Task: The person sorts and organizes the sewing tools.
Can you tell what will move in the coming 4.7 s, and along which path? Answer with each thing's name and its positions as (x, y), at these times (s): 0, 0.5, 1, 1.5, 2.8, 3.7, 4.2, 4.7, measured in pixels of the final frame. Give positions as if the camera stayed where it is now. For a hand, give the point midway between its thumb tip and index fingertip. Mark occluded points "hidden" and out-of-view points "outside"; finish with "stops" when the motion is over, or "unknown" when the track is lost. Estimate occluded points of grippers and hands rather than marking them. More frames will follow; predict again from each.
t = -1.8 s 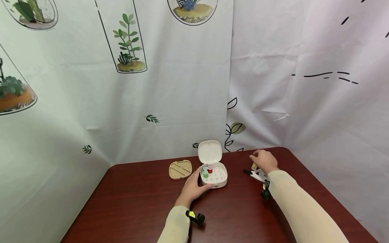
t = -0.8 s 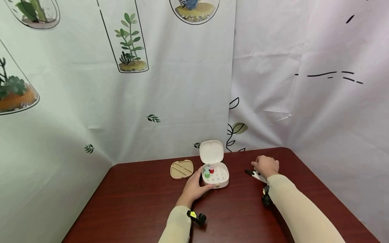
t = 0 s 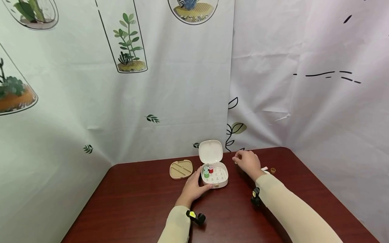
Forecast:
yellow thread spool: (235, 162) (226, 163) hidden hidden (212, 175) stops
right hand: (233, 160) (223, 163) (211, 172) (207, 175) (222, 164) (219, 174) stops

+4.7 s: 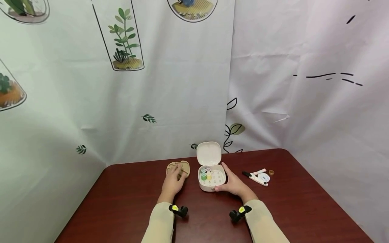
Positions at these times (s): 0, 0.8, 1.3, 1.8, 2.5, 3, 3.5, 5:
tan divided tray insert: (178, 170) (180, 178) (181, 179) (187, 174) (205, 173) (212, 176) stops
left hand: (180, 170) (181, 179) (182, 183) (188, 178) (206, 177) (212, 179) (215, 181) (201, 178)

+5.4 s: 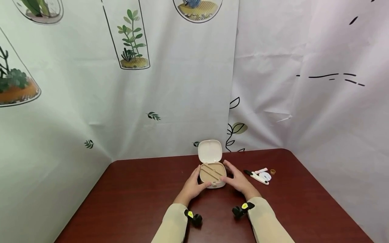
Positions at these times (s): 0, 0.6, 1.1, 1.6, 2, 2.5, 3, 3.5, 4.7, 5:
white thread snips with black tip: (257, 178) (254, 174) (254, 176) (248, 171) (240, 169) (227, 168) (218, 172) (215, 173) stops
right hand: (221, 171) (251, 173) (255, 179) (247, 174) (238, 171) (225, 170) (215, 174) (212, 176) (212, 173) (226, 166)

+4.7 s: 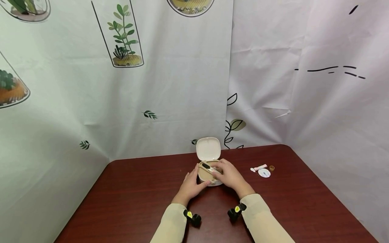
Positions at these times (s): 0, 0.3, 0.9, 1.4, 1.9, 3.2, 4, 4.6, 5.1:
pale pink seam ripper tube: (261, 167) (261, 167) (261, 167) (258, 168) (258, 165) (231, 162) (216, 166) stops
right hand: (210, 171) (224, 164) (258, 162) (259, 168) (258, 165) (232, 162) (216, 167) (218, 164) (217, 169)

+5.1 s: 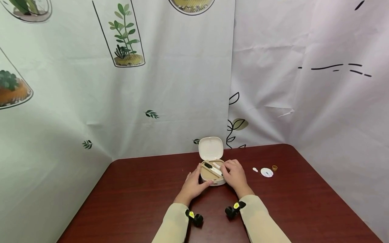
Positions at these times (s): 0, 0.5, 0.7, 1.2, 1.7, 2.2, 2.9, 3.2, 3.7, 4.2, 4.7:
gold thimble ring: (275, 167) (275, 167) (275, 167) (275, 167) (275, 167) (275, 167) (274, 167) (274, 167) (267, 162) (246, 162) (231, 165)
right hand: (219, 169) (217, 168) (216, 168) (227, 163) (258, 160) (273, 165) (273, 169) (272, 170) (265, 163) (243, 164) (227, 168)

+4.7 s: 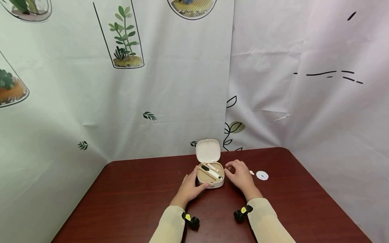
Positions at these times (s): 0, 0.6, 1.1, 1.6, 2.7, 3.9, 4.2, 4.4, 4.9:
small white needle threader: (252, 173) (252, 173) (252, 173) (252, 173) (250, 171) (227, 161) (221, 161) (220, 161) (217, 165)
right hand: (224, 170) (217, 172) (217, 173) (224, 167) (250, 173) (226, 160) (221, 160) (218, 161) (216, 164)

